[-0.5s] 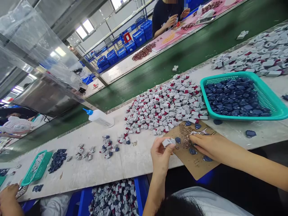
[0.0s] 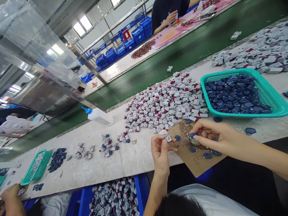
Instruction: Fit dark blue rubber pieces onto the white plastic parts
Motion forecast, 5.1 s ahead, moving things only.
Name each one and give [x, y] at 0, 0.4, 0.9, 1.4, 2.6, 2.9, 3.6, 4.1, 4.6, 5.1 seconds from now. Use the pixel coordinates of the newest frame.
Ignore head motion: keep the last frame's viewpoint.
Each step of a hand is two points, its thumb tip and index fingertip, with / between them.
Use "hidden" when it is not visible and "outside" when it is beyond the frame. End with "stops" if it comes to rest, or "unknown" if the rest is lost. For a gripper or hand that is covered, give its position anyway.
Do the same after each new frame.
white plastic part: [166, 137] [173, 139] [181, 144] [181, 149] hidden hidden [130, 149] stops
dark blue rubber piece: [194, 136] [186, 137] [191, 143] hidden hidden hidden [130, 145] stops
white plastic part: [170, 69] [170, 69] [170, 69] [170, 69] [141, 84] [141, 88] [178, 131] [169, 136] [167, 139] [176, 141]
dark blue rubber piece: hidden hidden hidden hidden hidden hidden hidden [207, 133] [198, 136] [187, 141]
left hand: [166, 139]/[163, 138] [177, 141]/[170, 133] [187, 147]/[178, 139] [192, 147]/[187, 142] unknown
right hand: [190, 137]/[193, 138] [185, 139]/[188, 141] [189, 144]/[194, 148] [184, 138]/[187, 145] [136, 83]/[137, 82] [141, 91]/[137, 88] [222, 101]/[226, 100] [209, 131]/[204, 129] [190, 139]/[198, 144] [187, 141]/[190, 144]

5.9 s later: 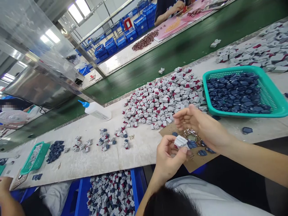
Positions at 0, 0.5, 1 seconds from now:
left hand: [188, 145]/[179, 144] [189, 149]/[186, 136] [172, 138]/[184, 138]
right hand: [183, 107]/[173, 120] [169, 115]/[168, 142] [167, 104]/[160, 130]

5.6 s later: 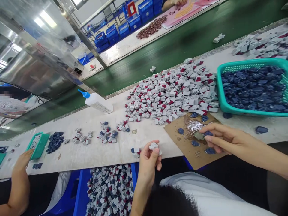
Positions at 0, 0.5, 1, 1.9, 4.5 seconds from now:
white plastic part: [155, 148] [176, 150] [176, 151] [187, 155] hidden
dark blue rubber piece: [207, 134] [203, 134] [202, 140] [198, 155] hidden
white plastic part: [153, 69] [153, 69] [153, 69] [153, 69] [120, 93]
left hand: [160, 147]/[159, 142] [181, 156]/[174, 146] [183, 154]/[175, 150] [200, 165]/[186, 155] [103, 114]/[106, 113]
right hand: [205, 136]/[199, 134] [206, 136]/[197, 134] [201, 136]/[205, 141] [198, 161]/[202, 160] [116, 93]/[112, 89]

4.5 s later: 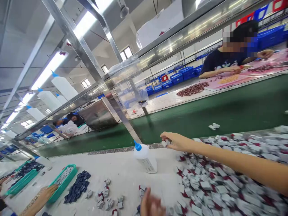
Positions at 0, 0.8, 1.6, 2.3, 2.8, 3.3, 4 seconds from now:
white plastic part: [166, 143] hidden hidden hidden outside hidden hidden

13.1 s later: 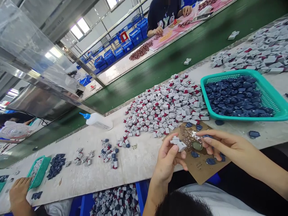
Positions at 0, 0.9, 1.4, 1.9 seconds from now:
white plastic part: [178, 143] [170, 141] [178, 140] [166, 136]
dark blue rubber piece: hidden [205, 144] [195, 146] [198, 144]
left hand: [179, 144]/[178, 134] [176, 141]/[173, 134] [177, 142]/[174, 137] [170, 140]/[165, 137]

